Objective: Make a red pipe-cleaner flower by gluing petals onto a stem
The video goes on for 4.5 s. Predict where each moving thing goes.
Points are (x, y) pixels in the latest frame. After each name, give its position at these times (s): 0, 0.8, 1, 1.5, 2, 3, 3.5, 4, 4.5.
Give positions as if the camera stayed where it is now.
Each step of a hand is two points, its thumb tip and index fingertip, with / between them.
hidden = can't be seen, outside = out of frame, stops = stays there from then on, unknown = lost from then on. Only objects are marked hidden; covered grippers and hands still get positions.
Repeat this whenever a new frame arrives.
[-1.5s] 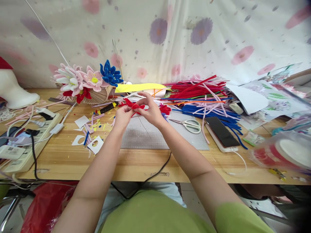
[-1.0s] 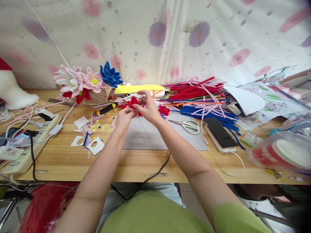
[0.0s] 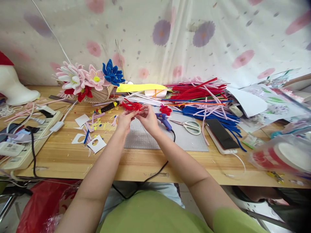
red pipe-cleaner flower on wire stem: (135, 110) (130, 110) (131, 113) (134, 115) (130, 114) (134, 121) stops
red pipe-cleaner petal: hidden hidden hidden hidden hidden hidden (167, 110) (174, 103) (154, 118)
left hand: (139, 110)/(136, 110) (129, 108)/(131, 109) (132, 111)/(133, 113) (136, 116)/(136, 117) (134, 112)/(134, 117) (133, 121)/(131, 125) (133, 120)/(132, 121) (141, 119)/(140, 124) (157, 121)/(156, 112)
right hand: (134, 115)/(141, 110) (177, 94)/(178, 104) (173, 108)/(175, 113) (172, 111)/(174, 116) (177, 109)/(177, 115) (176, 111)/(174, 118) (169, 111)/(170, 111) (174, 106)/(175, 106) (158, 114)/(161, 114)

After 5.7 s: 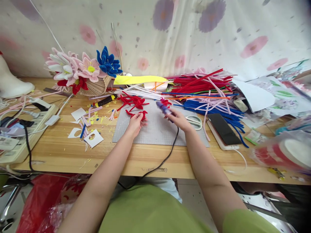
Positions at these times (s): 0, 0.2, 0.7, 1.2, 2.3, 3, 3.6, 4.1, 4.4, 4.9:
red pipe-cleaner petal: (143, 116) (149, 114) (147, 115) stops
blue hot glue gun: (164, 109) (175, 106) (170, 113) stops
left hand: (145, 113)/(144, 115) (151, 112)/(150, 113) (150, 113)/(148, 114) (150, 115)/(148, 116) stops
right hand: (164, 116)/(162, 113) (172, 110)/(170, 111) (166, 115)/(168, 122) (166, 116)/(170, 123) (166, 117)/(171, 123) stops

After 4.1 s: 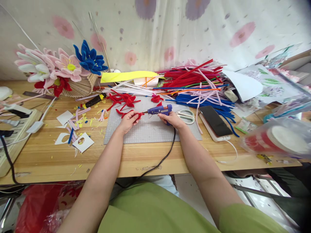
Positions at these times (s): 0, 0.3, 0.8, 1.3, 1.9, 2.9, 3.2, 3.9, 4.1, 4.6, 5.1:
red pipe-cleaner flower on wire stem: (121, 114) (121, 114) (121, 114) (121, 114) (121, 114) (121, 114) (121, 116) (119, 107) (132, 95) (124, 104) (115, 109)
red pipe-cleaner petal: (139, 116) (139, 116) (139, 115) (139, 115) (139, 115) (101, 113) (96, 113) (91, 115) (94, 115) (108, 119) (115, 117)
blue hot glue gun: (161, 111) (163, 111) (162, 111) (162, 111) (163, 110) (153, 110) stops
left hand: (141, 114)/(139, 115) (141, 115)/(139, 115) (141, 115)/(139, 114) (141, 115)/(139, 115) (140, 114)/(139, 114) (100, 111)/(96, 112) (95, 110)/(91, 112) (89, 111)/(86, 113) (93, 112)/(91, 114) (108, 115)/(105, 116) (115, 115)/(113, 115)
right hand: (158, 114)/(165, 120) (159, 114)/(165, 119) (158, 114)/(165, 119) (158, 114)/(165, 119) (158, 114)/(164, 118) (145, 123)/(149, 124) (120, 118)/(125, 120) (124, 104)/(128, 107) (133, 96)/(137, 99) (126, 105)/(131, 102) (121, 113)/(124, 111)

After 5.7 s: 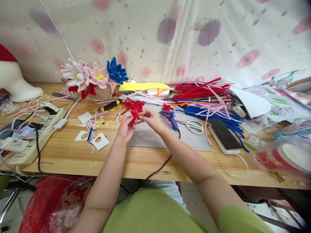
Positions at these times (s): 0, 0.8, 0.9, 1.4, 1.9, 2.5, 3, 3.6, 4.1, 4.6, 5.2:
red pipe-cleaner flower on wire stem: (137, 115) (141, 109) (141, 109) (140, 110) (140, 110) (139, 110) (140, 112) (141, 113) (140, 112) (142, 112) (144, 111)
red pipe-cleaner petal: (134, 115) (136, 112) (136, 111) (133, 113) (132, 112) (133, 112) (134, 113) (122, 99) (133, 103) (134, 109) hidden
left hand: (133, 117)/(133, 116) (145, 114)/(134, 110) (144, 114)/(135, 109) (140, 113)/(136, 113) (140, 112)/(134, 112) (142, 110)/(142, 112) (144, 113)/(142, 112) (127, 101)/(126, 102) (135, 111)/(134, 109) (138, 113)/(139, 114) (140, 114)/(140, 115)
right hand: (137, 117)/(142, 116) (143, 113)/(147, 111) (142, 113)/(147, 112) (142, 113)/(145, 112) (142, 114)/(144, 113) (141, 114)/(144, 114) (141, 115)/(144, 116) (145, 113)/(147, 112) (144, 111)/(146, 116) (139, 115)/(143, 118) (143, 113)/(147, 114)

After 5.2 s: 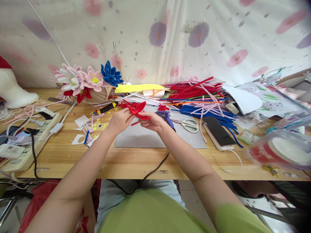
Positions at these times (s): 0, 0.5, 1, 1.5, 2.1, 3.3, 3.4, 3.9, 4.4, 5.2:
left hand: (135, 115)/(135, 116) (134, 118)/(137, 119) (134, 120)/(134, 124) (134, 120)/(134, 125) (135, 119)/(135, 123) (139, 115)/(137, 118) (139, 116)/(135, 119) (133, 122)/(134, 124) (135, 119)/(135, 119) (141, 112)/(140, 114)
right hand: (138, 114)/(142, 115) (139, 111)/(144, 118) (138, 112)/(141, 116) (140, 114)/(138, 114) (140, 113)/(136, 112) (140, 105)/(142, 114) (139, 105)/(144, 114) (142, 104)/(147, 112) (141, 108)/(145, 117) (143, 103)/(142, 114)

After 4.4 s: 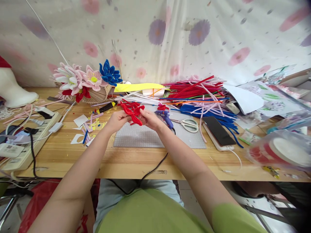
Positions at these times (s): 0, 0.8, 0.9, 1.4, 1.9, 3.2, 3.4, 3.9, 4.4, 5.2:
red pipe-cleaner flower on wire stem: (135, 115) (137, 111) (136, 107) (142, 114) (141, 111) (140, 110) (140, 110) (140, 108) (136, 106) (136, 107)
left hand: (134, 119)/(133, 119) (140, 112)/(138, 114) (138, 107)/(138, 110) (147, 111)/(145, 113) (142, 113)/(144, 114) (143, 109)/(145, 110) (143, 109)/(143, 110) (143, 106)/(142, 109) (139, 103)/(138, 106) (138, 106)/(139, 108)
right hand: (139, 107)/(144, 117) (142, 102)/(141, 114) (142, 105)/(140, 115) (143, 116)/(144, 118) (143, 116)/(145, 118) (141, 112)/(145, 117) (141, 112)/(144, 118) (139, 112)/(142, 117) (139, 114)/(141, 118) (139, 116)/(140, 120)

